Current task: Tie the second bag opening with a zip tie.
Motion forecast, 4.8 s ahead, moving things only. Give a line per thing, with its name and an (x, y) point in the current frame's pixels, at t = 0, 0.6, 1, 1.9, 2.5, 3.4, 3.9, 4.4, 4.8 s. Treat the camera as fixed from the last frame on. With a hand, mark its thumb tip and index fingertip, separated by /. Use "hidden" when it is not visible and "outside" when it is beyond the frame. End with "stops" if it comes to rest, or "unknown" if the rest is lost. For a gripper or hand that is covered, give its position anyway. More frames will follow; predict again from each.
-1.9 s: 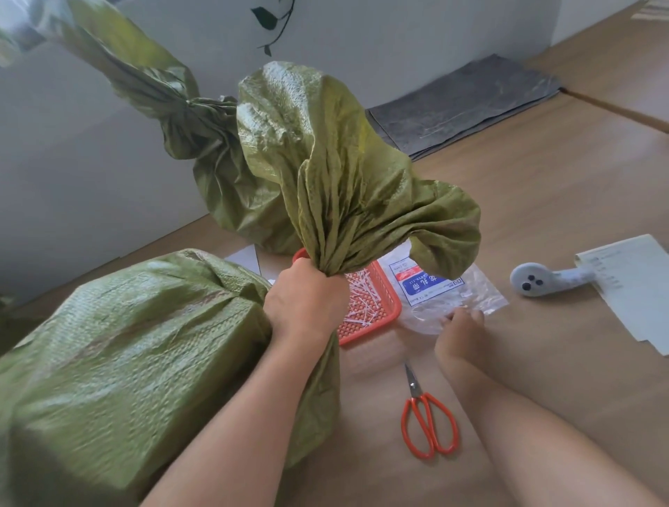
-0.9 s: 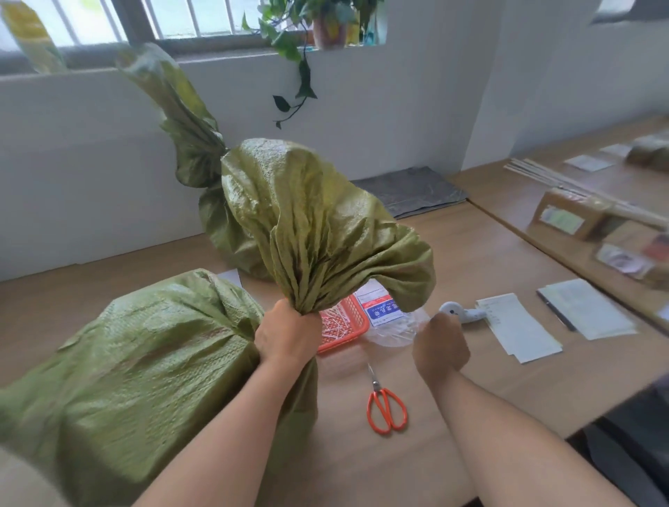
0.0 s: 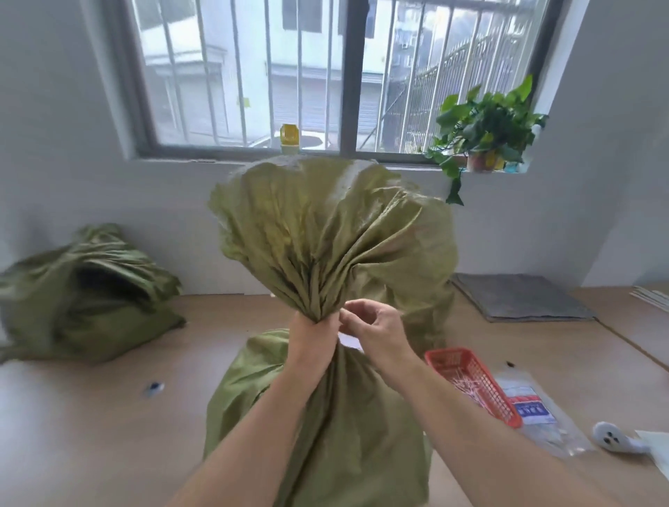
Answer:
green woven bag: (329, 397) (332, 401) (334, 404) (341, 397) (343, 390) (336, 378) (337, 377) (342, 381) (343, 388)
left hand: (338, 310)/(345, 316) (333, 322)/(337, 318) (342, 333)/(340, 315) (333, 317)/(332, 315) (326, 306)/(323, 302) (323, 302)/(326, 290) (325, 295)/(327, 296) (330, 301)/(332, 301) (331, 306)/(333, 307)
right hand: (339, 314)/(338, 315) (321, 326)/(328, 306) (313, 317)/(320, 306) (327, 299)/(332, 287) (347, 314)/(350, 303) (339, 300)/(333, 298) (340, 303)/(332, 301) (350, 307)/(338, 304) (345, 309)/(341, 310)

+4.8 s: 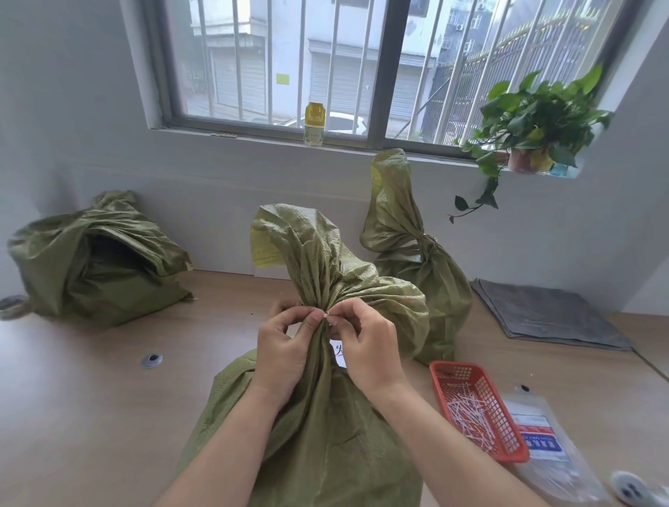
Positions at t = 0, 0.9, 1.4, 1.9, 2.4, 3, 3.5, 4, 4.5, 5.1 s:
white zip tie: (325, 315) (322, 319) (322, 322) (321, 325) (321, 328) (324, 317) (320, 318) (324, 319) (319, 324) (316, 313)
left hand: (322, 313)/(324, 315) (318, 322)/(321, 323) (319, 329)/(324, 325) (304, 315)/(305, 323) (315, 321)/(311, 344) (321, 317)/(314, 337) (316, 319)/(316, 336) (323, 318)/(308, 341) (316, 325)/(306, 352) (310, 319)/(308, 321)
right hand: (337, 318)/(332, 319) (329, 328)/(325, 326) (330, 328)/(327, 325) (316, 328)/(316, 322) (332, 331)/(331, 326) (327, 327)/(325, 316) (331, 323)/(329, 315) (323, 327)/(323, 318) (321, 329)/(322, 323) (346, 312)/(332, 312)

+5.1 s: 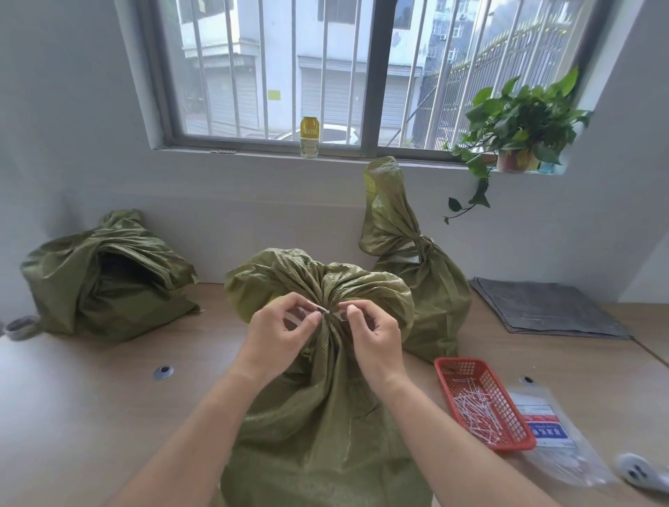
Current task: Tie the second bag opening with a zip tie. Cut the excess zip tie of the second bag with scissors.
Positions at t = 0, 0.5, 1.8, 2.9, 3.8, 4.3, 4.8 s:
green woven bag: (324, 402) (336, 423) stops
red-handled scissors: hidden hidden hidden outside (565, 480) outside (582, 367)
left hand: (319, 315)/(318, 316) (277, 282)/(301, 276) (550, 444)/(534, 399) (523, 506)/(517, 491) (561, 458)/(549, 434) (645, 410)/(616, 369) (524, 363)/(514, 310)
right hand: (352, 307)/(340, 307) (370, 300)/(344, 294) (624, 461)/(572, 425) outside (559, 465)/(562, 481) outside/(659, 439) (580, 350)/(565, 362)

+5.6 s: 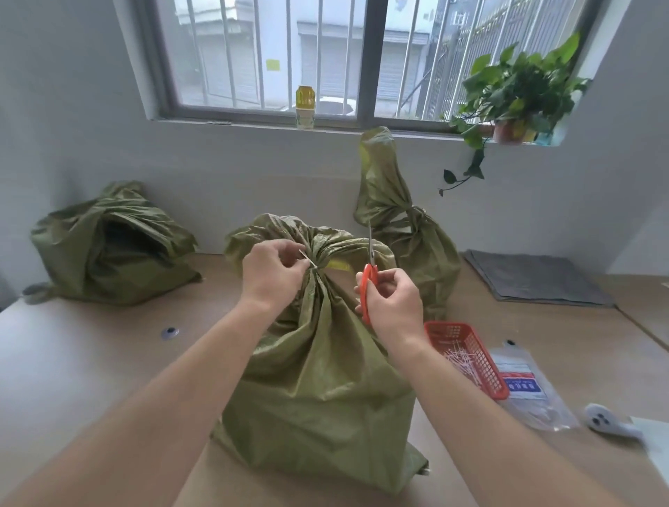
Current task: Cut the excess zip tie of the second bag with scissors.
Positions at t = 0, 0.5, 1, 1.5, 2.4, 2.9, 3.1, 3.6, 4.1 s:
white zip tie: (311, 262) (318, 262) (323, 256) (323, 256) (322, 263) stops
red-handled scissors: (369, 280) (369, 290) (361, 280) (357, 278) (372, 280) (428, 302) (465, 332) (537, 384) (529, 420)
white zip tie tail piece: hidden hidden hidden hidden (325, 234) (392, 267) (440, 300) (488, 341) (485, 357)
left hand: (309, 259)/(308, 251) (315, 248)/(316, 242) (323, 245)/(328, 236) (327, 244)/(329, 240) (323, 230)/(321, 224) (394, 260)/(394, 253) (440, 292)/(440, 287) (487, 340)/(489, 338) (482, 359)/(481, 356)
right hand: (360, 270)/(368, 281) (360, 290)/(374, 293) (357, 290)/(368, 283) (356, 289)/(365, 282) (371, 288)/(378, 289) (419, 306)/(426, 303) (455, 333)/(462, 334) (525, 387)/(535, 389) (527, 432)/(525, 423)

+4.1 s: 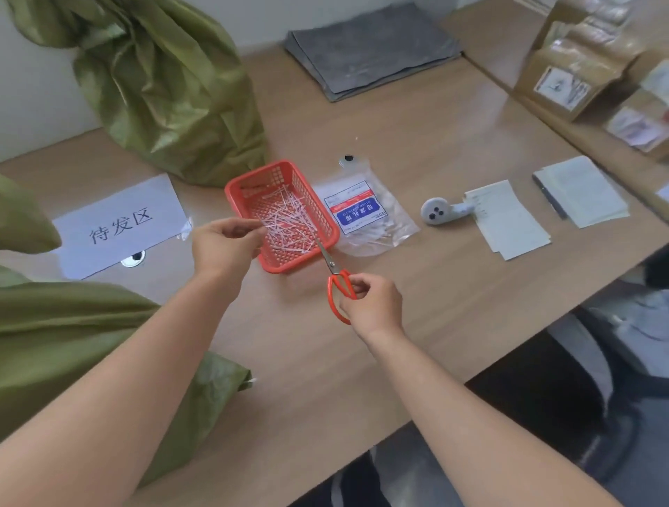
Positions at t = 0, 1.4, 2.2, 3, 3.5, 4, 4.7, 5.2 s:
green woven bag: (68, 350) (68, 350) (68, 350) (68, 350) outside outside outside outside
red-handled scissors: (338, 283) (357, 328) (357, 328) hidden hidden hidden hidden hidden
left hand: (265, 231)/(263, 227) (281, 216)/(279, 218) unknown
right hand: (339, 297)/(337, 286) (362, 231)/(352, 233) unknown

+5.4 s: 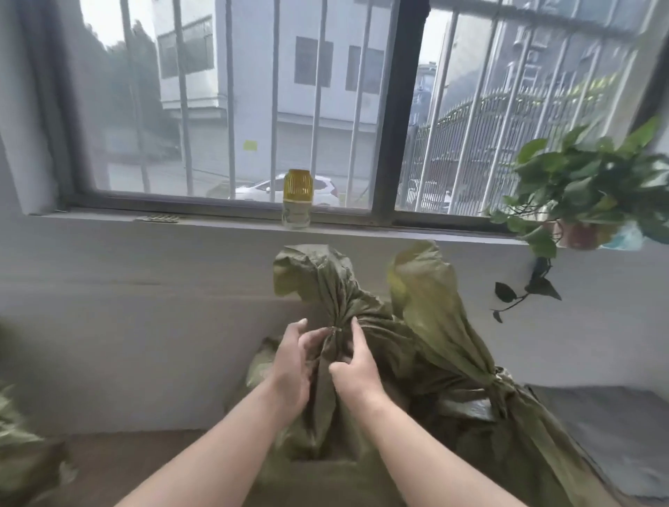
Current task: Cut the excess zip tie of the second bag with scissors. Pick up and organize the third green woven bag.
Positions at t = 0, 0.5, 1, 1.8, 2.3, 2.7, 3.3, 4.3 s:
left hand: (307, 322)/(334, 336) (307, 302)/(332, 301) (291, 267)/(328, 273) unknown
right hand: (333, 374)/(350, 317) (336, 320)/(356, 297) (356, 307)/(377, 271) unknown

